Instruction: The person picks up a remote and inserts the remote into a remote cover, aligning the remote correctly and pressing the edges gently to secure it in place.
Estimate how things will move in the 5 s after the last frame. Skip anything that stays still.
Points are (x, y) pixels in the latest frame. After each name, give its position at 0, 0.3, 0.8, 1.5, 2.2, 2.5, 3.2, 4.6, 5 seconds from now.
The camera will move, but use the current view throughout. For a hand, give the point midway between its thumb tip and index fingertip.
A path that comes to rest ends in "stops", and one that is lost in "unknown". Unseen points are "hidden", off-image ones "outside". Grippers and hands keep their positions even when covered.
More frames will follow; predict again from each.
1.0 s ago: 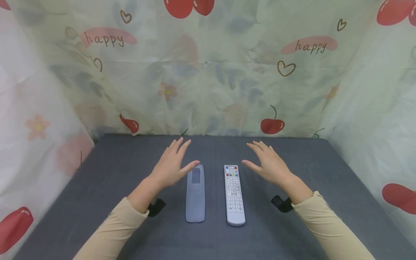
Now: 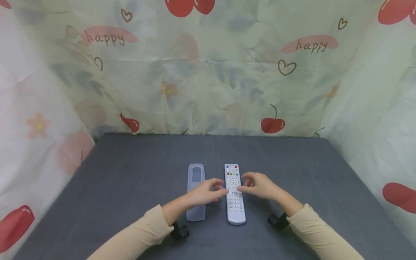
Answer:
white remote control: (235, 194) (235, 194) (234, 194) (228, 184) (221, 174) (219, 171) (217, 166) (218, 158) (217, 168)
left hand: (225, 184) (227, 190) (230, 195) (222, 183) (215, 171) (213, 167) (211, 164) (209, 159) (211, 161)
right hand: (239, 182) (238, 186) (236, 188) (231, 180) (225, 171) (223, 168) (221, 164) (221, 161) (222, 165)

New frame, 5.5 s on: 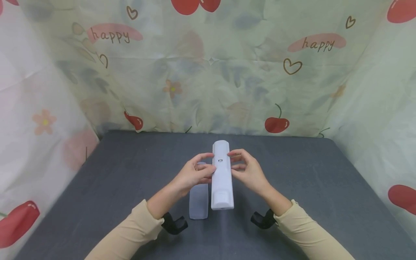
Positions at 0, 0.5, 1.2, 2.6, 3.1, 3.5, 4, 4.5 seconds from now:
white remote control: (222, 173) (220, 173) (219, 172) (221, 170) (221, 169) (221, 167) (218, 158) (215, 155)
left hand: (214, 159) (213, 159) (213, 159) (196, 166) (193, 176) stops
right hand: (228, 161) (226, 159) (224, 162) (226, 161) (226, 160) (224, 159) (223, 152) (221, 150)

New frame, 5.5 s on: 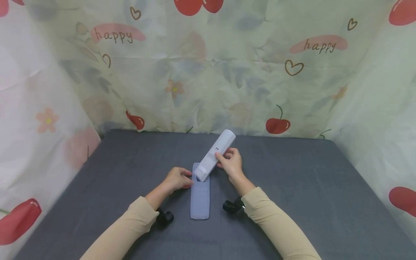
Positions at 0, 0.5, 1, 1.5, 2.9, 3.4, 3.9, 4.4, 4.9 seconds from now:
translucent silicone remote cover: (200, 191) (200, 191) (200, 191) (200, 191) (199, 192) (198, 193) (198, 193) (206, 190) (216, 193)
left hand: (193, 177) (193, 174) (194, 173) (193, 173) (193, 171) (193, 171) (195, 170) (204, 164) (214, 167)
right hand: (220, 152) (218, 150) (217, 149) (216, 148) (211, 148) (212, 149) (212, 149) (218, 142) (224, 140)

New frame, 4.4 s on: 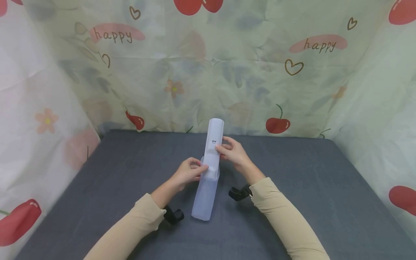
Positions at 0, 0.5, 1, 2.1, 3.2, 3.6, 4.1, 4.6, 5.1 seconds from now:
white remote control: (213, 149) (220, 150) (218, 143) (223, 142) (224, 144) (226, 143) (231, 140) (229, 142) (225, 145)
translucent silicone remote cover: (207, 190) (216, 193) (218, 187) (220, 187) (222, 188) (221, 186) (223, 184) (222, 185) (218, 188)
left hand: (205, 164) (214, 167) (214, 162) (216, 160) (217, 162) (217, 160) (213, 161) stops
right hand: (218, 142) (224, 140) (230, 160) (230, 161) (231, 160) (229, 153) (232, 152) (230, 152) (226, 154)

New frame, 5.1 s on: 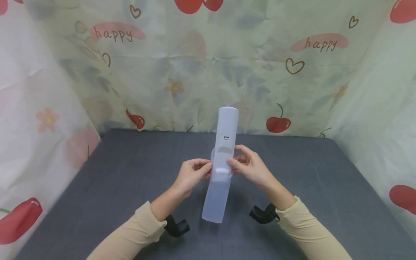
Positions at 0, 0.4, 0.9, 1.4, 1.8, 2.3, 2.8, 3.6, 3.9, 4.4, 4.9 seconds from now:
right hand: (227, 153) (226, 155) (230, 153) (229, 163) (230, 160) (231, 158) (229, 155) (233, 150) (234, 149) (231, 151) (231, 153)

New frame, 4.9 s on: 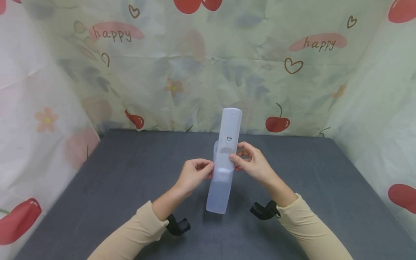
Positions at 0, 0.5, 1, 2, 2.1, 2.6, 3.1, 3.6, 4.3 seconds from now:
white remote control: (228, 146) (226, 146) (219, 144) (220, 144) (220, 144) (221, 146) (223, 150) (226, 149) (230, 145)
right hand: (230, 153) (229, 153) (232, 152) (230, 162) (230, 161) (231, 159) (231, 156) (229, 152) (232, 149)

